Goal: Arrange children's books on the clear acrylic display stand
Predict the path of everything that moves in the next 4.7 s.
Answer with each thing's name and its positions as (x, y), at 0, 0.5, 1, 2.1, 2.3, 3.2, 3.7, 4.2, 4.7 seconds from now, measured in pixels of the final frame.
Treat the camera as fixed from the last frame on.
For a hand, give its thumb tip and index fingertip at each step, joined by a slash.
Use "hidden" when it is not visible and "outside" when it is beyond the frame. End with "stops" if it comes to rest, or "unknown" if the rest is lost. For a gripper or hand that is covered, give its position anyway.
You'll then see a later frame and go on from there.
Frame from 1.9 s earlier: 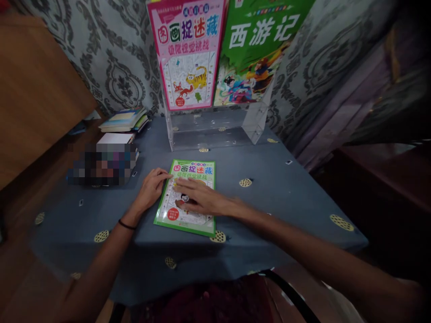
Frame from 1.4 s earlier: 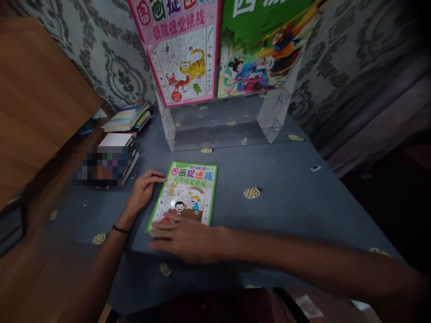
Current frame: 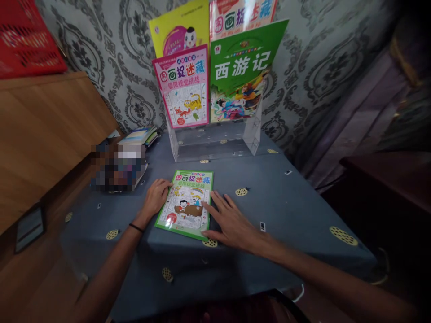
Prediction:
green-bordered hidden-picture book: (188, 203) (188, 203) (188, 203) (188, 207) (181, 193) (186, 174) (188, 178) (191, 178) (187, 110)
left hand: (166, 186)/(173, 187) (174, 185)/(178, 183) (174, 185)/(179, 180) (175, 175)/(178, 178) (169, 162)/(173, 164) (165, 159)/(169, 156) (170, 159)/(173, 156) (169, 168)/(169, 164) (156, 109)/(159, 114)
right hand: (202, 232)/(200, 202) (205, 236)/(201, 202) (207, 195)/(205, 182) (207, 197)/(203, 181) (202, 183)/(199, 171) (195, 156)/(195, 146) (194, 176)/(190, 169) (201, 165)/(194, 168) (204, 112)/(204, 119)

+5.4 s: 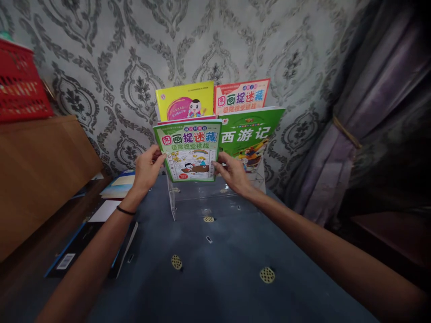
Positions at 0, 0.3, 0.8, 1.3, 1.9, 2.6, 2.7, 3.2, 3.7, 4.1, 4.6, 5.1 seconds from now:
green-bordered hidden-picture book: (189, 153) (188, 154) (188, 159) (188, 159) (190, 169) (190, 170) (190, 170) (191, 171) (192, 172) (191, 172) (194, 169) (194, 173)
left hand: (166, 156)/(166, 156) (165, 156)/(164, 157) (166, 161)/(166, 160) (167, 162)/(166, 163) (168, 169)/(167, 169) (170, 170)/(167, 171) (170, 170)/(167, 171) (169, 172)/(167, 172) (169, 172)/(167, 172) (170, 173)/(166, 170) (165, 183)/(163, 179) (144, 189)/(144, 187)
right hand: (210, 162)/(212, 165) (208, 163)/(210, 166) (209, 167)/(212, 170) (210, 168)/(211, 170) (210, 175)/(215, 178) (210, 176)/(217, 181) (210, 176)/(216, 181) (211, 174)/(212, 176) (213, 173)/(215, 171) (213, 173)/(219, 175) (210, 185)/(214, 188) (203, 187)/(201, 175)

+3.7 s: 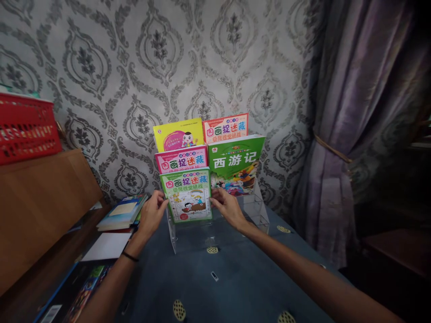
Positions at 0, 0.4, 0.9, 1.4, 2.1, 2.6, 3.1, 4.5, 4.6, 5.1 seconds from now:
left hand: (167, 200)/(164, 200) (167, 200)/(164, 197) (163, 211)/(161, 207) (142, 218)/(142, 216) (165, 202)/(165, 203) (165, 196)/(163, 204) (165, 199)/(164, 202) (168, 211)/(166, 214) (168, 212)/(166, 215) (129, 217)/(129, 213)
right hand: (210, 198)/(211, 196) (210, 199)/(215, 200) (207, 212)/(212, 214) (200, 214)/(198, 201) (200, 209)/(200, 192) (209, 200)/(209, 201) (210, 200)/(208, 200) (210, 208)/(213, 207) (209, 209)/(213, 208) (213, 238)/(216, 234)

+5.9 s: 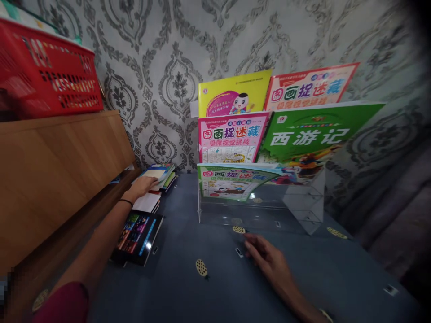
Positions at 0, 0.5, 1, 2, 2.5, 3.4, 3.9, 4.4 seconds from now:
blue carp storybook: (153, 175) (151, 176) (149, 177) (176, 309) outside outside outside outside
left hand: (157, 182)/(158, 182) (155, 184)/(158, 184) (149, 184)/(152, 185) (188, 317)/(189, 307) (190, 296)/(192, 280) (213, 318)/(216, 278) (236, 291)/(242, 289) (231, 291)/(235, 298)
right hand: (244, 242)/(242, 238) (245, 242)/(241, 239) (245, 243)/(241, 243) (190, 253)/(190, 239) (237, 269)/(229, 254) (247, 255)/(218, 263) (253, 260)/(229, 278) (256, 272)/(236, 283)

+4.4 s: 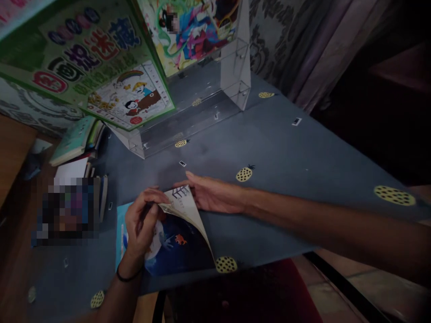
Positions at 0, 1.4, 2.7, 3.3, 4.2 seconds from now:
blue carp storybook: (164, 233) (164, 237) (161, 243) stops
left hand: (157, 204)/(165, 205) (172, 210)/(173, 196) (174, 210)/(181, 202) (169, 219)/(176, 222) (174, 214)/(186, 210)
right hand: (182, 173)/(168, 192) (180, 203)/(171, 199) (183, 215)/(177, 215) (185, 212)/(169, 192) (185, 206)/(185, 211)

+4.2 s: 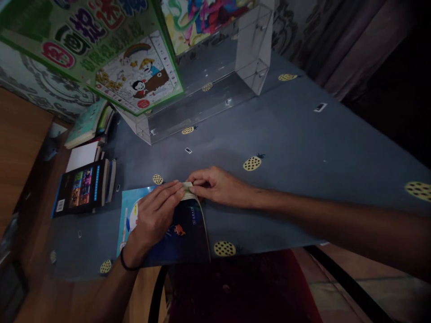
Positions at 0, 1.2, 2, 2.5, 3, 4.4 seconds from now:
blue carp storybook: (164, 224) (167, 212) stops
left hand: (178, 197)/(189, 193) (182, 200)/(190, 182) (186, 200)/(188, 179) (154, 206)/(143, 187) (154, 206)/(143, 188) (206, 230)/(202, 195)
right hand: (189, 189)/(189, 194) (191, 178)/(184, 164) (195, 178)/(190, 179) (197, 179)/(190, 181) (202, 176)/(195, 170) (202, 179)/(187, 178)

